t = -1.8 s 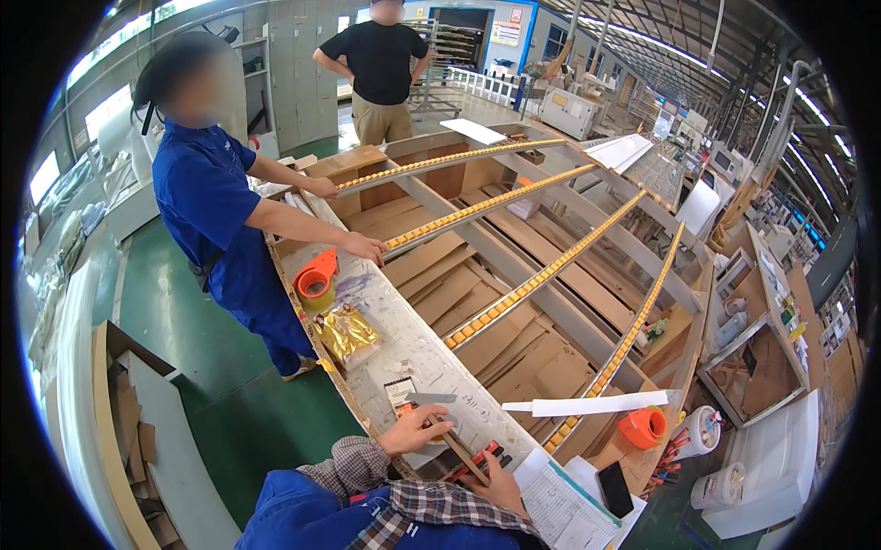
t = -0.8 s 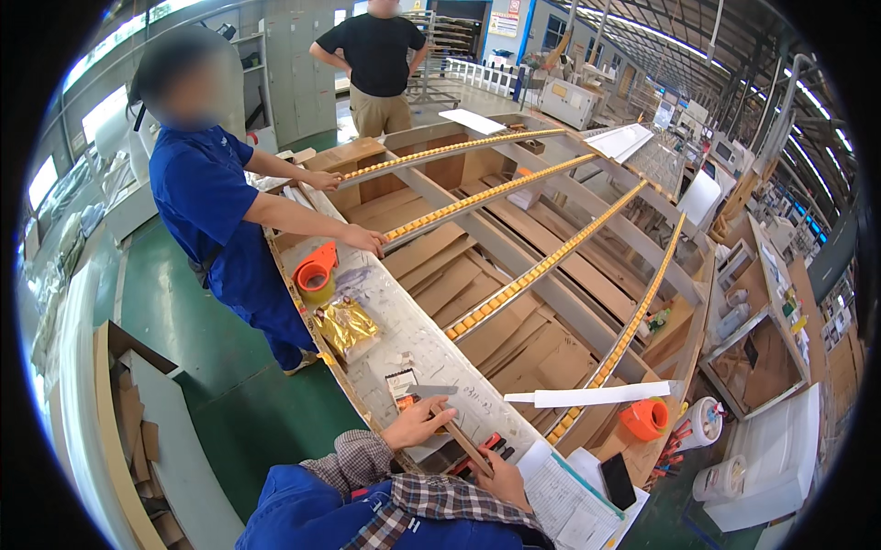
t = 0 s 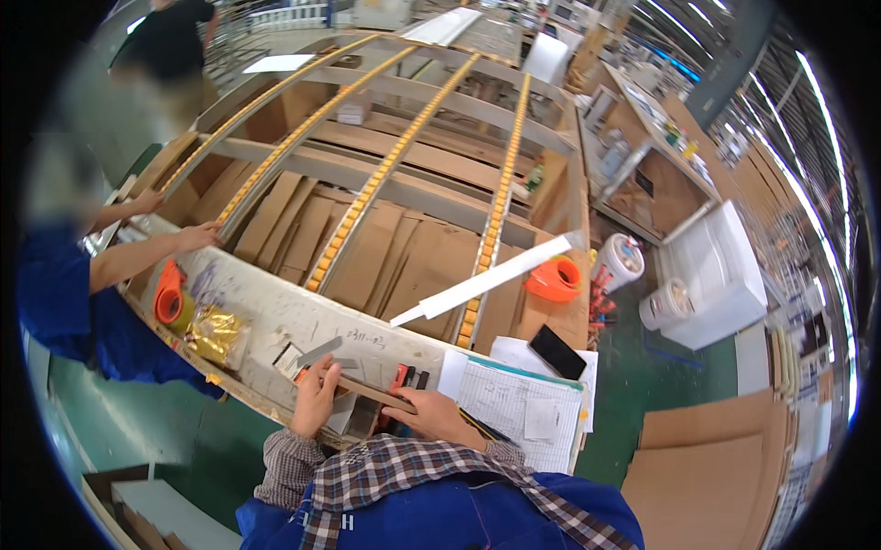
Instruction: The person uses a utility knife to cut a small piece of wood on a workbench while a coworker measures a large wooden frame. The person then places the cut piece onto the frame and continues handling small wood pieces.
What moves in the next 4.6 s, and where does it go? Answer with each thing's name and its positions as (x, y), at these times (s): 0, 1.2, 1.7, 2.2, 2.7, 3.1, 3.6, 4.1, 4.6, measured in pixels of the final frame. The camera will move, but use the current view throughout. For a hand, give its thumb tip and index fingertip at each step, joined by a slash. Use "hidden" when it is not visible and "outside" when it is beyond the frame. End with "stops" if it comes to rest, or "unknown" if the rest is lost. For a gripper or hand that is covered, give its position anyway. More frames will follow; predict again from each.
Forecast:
left hand: (337, 366)/(333, 355) (321, 365)/(326, 364) (322, 365)/(325, 364) (316, 362)/(321, 362) (318, 360)/(325, 362) (326, 361)/(327, 357) (332, 363)/(328, 356) (328, 360)/(328, 357) (321, 358)/(333, 365)
right hand: (388, 409)/(395, 396) (388, 403)/(393, 401) (390, 402)/(395, 397) (390, 405)/(397, 396) (395, 409)/(399, 399) (396, 407)/(403, 382) (392, 414)/(416, 366) (396, 417)/(415, 367) unknown

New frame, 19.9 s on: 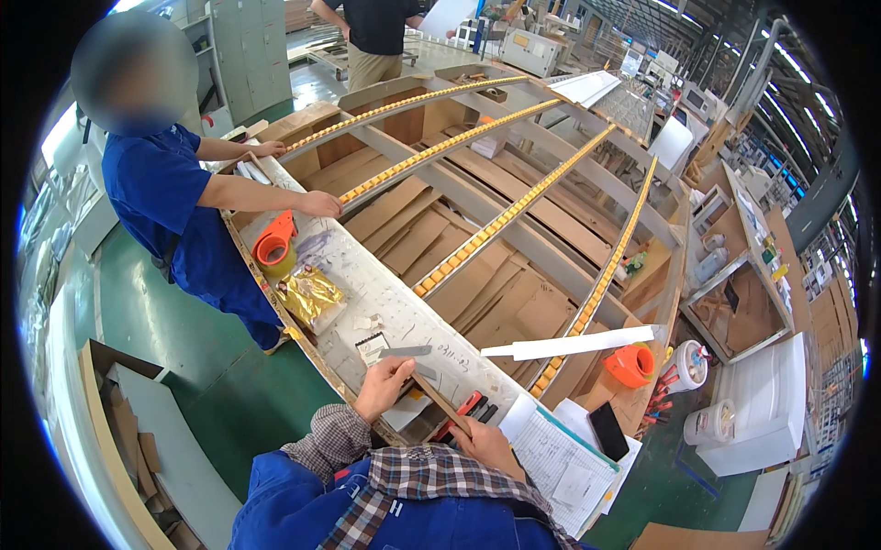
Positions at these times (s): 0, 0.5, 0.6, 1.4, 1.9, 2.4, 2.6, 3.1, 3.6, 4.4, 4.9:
narrow brown wood-colored strip: (440, 401) (438, 402) (437, 402) (436, 403) (439, 404) (439, 402) (439, 400) (439, 401) (452, 381) (447, 387) (436, 388)
left hand: (411, 363)/(410, 364) (408, 365)/(409, 366) (409, 365)/(409, 366) (408, 366)/(408, 368) (410, 365)/(410, 367) (409, 363)/(411, 364) (410, 362)/(411, 363) (411, 363)/(411, 364) (432, 394)/(406, 384) (421, 401)/(413, 399) (406, 399)/(396, 399)
right hand: (451, 429)/(457, 421) (457, 421)/(456, 422) (458, 421)/(455, 423) (457, 422)/(454, 426) (459, 419)/(455, 425) (459, 418)/(454, 426) (459, 418)/(455, 424) (461, 416)/(457, 426) (477, 408)/(468, 417) (470, 413)/(472, 417) (453, 421)/(468, 409)

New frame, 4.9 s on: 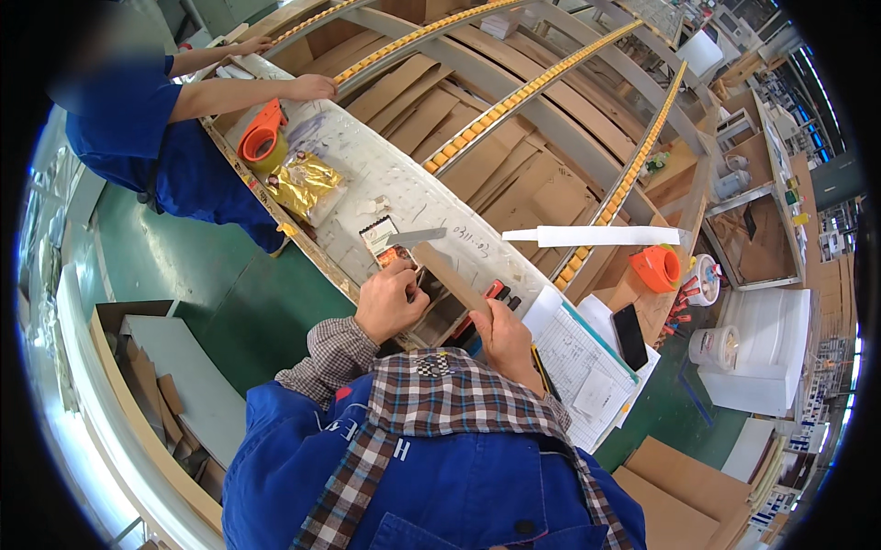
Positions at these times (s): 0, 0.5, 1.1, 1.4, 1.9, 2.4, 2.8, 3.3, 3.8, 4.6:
left hand: (419, 292)/(408, 293) (413, 293)/(408, 289) (408, 297)/(409, 285) (405, 291)/(415, 257) (431, 292)/(447, 265) (428, 289)/(444, 263) (435, 291)/(445, 262) (444, 296)/(447, 261) (444, 298)/(450, 260) (447, 301)/(456, 267)

